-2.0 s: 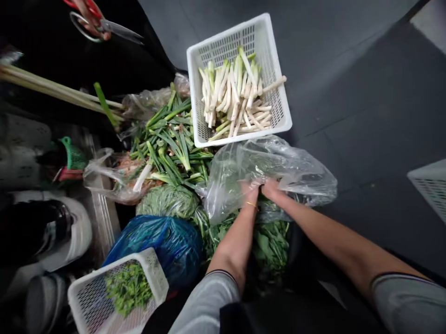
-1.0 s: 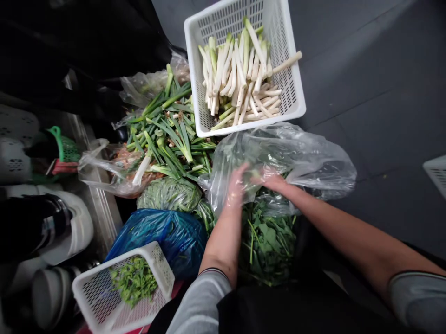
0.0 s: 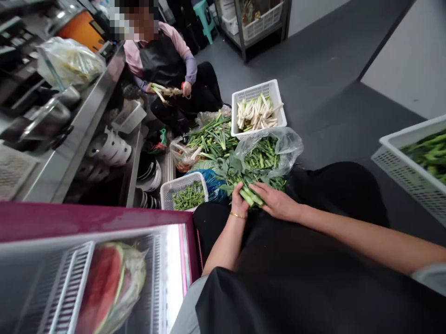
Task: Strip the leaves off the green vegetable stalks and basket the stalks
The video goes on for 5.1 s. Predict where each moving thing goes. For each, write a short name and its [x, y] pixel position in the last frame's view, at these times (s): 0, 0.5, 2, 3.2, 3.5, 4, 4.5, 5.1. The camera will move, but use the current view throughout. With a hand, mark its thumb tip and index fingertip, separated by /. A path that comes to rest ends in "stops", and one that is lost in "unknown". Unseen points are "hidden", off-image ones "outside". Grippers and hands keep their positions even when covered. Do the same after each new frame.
bunch of leafy green stalks: [244, 184] [232, 195] [240, 197] [239, 193] [240, 203] [243, 201] [236, 206] [241, 201]
left hand: [245, 181]/[248, 183] [232, 196]/[240, 190] [239, 200]/[246, 195] [249, 207]/[248, 203] [242, 206]/[249, 206] [240, 205]/[246, 201] [233, 204]/[243, 203] [240, 199]/[246, 199]
right hand: [262, 201]/[249, 184] [288, 191]/[281, 169] [249, 190]/[253, 187] [247, 193]/[255, 197] [247, 200]/[250, 204] [254, 194]/[256, 192] [261, 207]/[263, 200] [247, 196]/[253, 201]

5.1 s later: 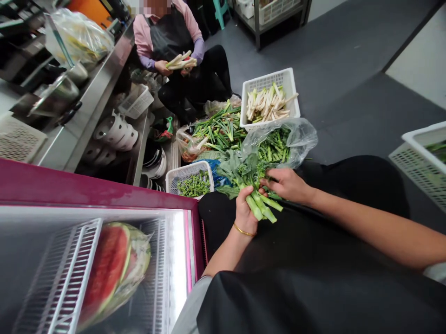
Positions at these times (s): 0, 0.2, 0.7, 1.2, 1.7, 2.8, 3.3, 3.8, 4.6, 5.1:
bunch of leafy green stalks: [252, 187] [252, 189] [259, 181] [272, 178] [268, 177] [263, 175] [244, 175] [227, 174] [233, 178] [230, 182]
left hand: [252, 185]/[258, 186] [253, 185]/[257, 188] [264, 184]/[266, 185] [279, 182]/[284, 182] [274, 188]/[276, 186] [270, 188]/[270, 186] [250, 182]/[250, 176] [238, 183]/[240, 176] [234, 187]/[240, 177] [229, 189]/[235, 181]
right hand: [260, 181]/[265, 188] [266, 192]/[271, 196] [271, 180]/[265, 177] [340, 160]/[329, 162] [277, 164]/[283, 170] [265, 167]/[268, 174] [251, 160]/[263, 167] [265, 211]/[263, 209] [238, 163]/[252, 168] [255, 200]/[253, 202]

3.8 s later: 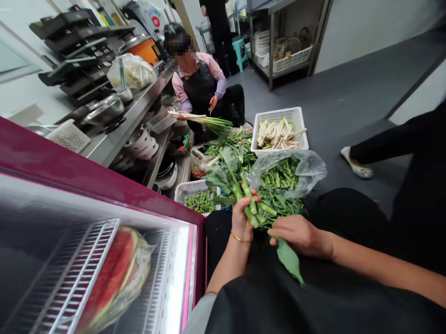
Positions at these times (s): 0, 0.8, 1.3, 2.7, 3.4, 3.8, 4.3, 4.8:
bunch of leafy green stalks: [244, 193] [248, 198] [246, 201] [284, 196] [258, 198] [252, 198] [256, 202] [261, 202]
left hand: [255, 202]/[256, 197] [249, 207]/[254, 198] [245, 207]/[251, 201] [296, 204]/[292, 209] [262, 202]/[260, 202] [272, 214]/[265, 208] [273, 215]/[265, 211] [259, 208]/[258, 209]
right hand: [279, 235]/[276, 234] [256, 184]/[268, 191] [272, 221]/[268, 223] [363, 174]/[347, 186] [263, 203]/[266, 205] [270, 187]/[278, 194] [271, 185]/[285, 195] [276, 209]/[272, 209]

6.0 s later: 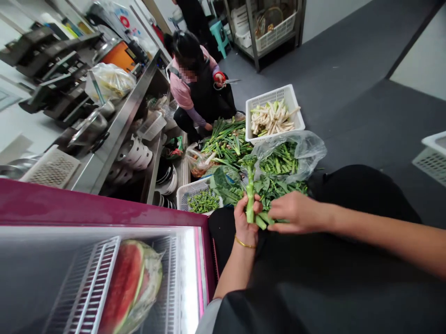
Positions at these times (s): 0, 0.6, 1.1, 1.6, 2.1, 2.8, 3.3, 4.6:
bunch of leafy green stalks: [249, 195] [262, 196] [268, 198] [266, 195] [258, 195] [283, 187] [288, 201] [246, 196]
left hand: [251, 197]/[256, 199] [266, 199]/[269, 201] [271, 202]/[277, 206] [260, 198]/[270, 205] [260, 201]/[263, 202] [296, 202]/[298, 197] [296, 208]/[300, 209] [261, 194]/[254, 196]
right hand: [270, 218]/[278, 218] [269, 174]/[276, 182] [280, 180]/[265, 178] [277, 175]/[278, 178] [272, 188]/[273, 190] [298, 179]/[305, 187] [317, 193]/[319, 201] [293, 212]/[297, 211]

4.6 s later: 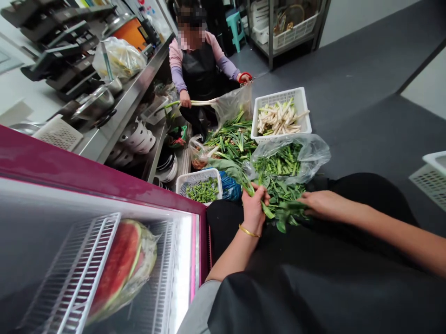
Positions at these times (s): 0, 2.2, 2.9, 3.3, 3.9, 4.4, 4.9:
bunch of leafy green stalks: [249, 187] [269, 184] [268, 193] [268, 191] [274, 199] [267, 190] [275, 199]
left hand: [266, 186]/[258, 188] [263, 179]/[272, 190] [266, 184]/[274, 191] [266, 179]/[267, 185] [272, 182]/[271, 187] [263, 177]/[262, 185] [281, 185]/[274, 188]
right hand: [294, 207]/[297, 207] [278, 193]/[281, 200] [280, 187]/[282, 186] [272, 176]/[277, 185] [270, 178]/[279, 185] [274, 213]/[282, 218] [270, 179]/[280, 185]

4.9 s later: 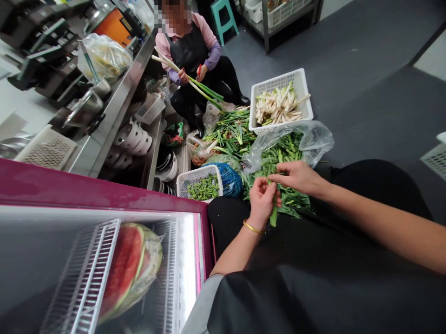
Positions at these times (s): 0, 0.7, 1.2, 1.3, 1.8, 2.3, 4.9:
large clear plastic bag of greens: [290, 148] [290, 148] [290, 148] [290, 148] [290, 148] [290, 148] [293, 138]
left hand: [277, 183]/[271, 185] [268, 181]/[277, 187] stops
right hand: [267, 176]/[278, 182] [268, 175]/[276, 179] [271, 182]/[281, 187] [266, 181]/[279, 189] [266, 175]/[277, 183] [273, 176]/[276, 178] [302, 126]/[305, 122]

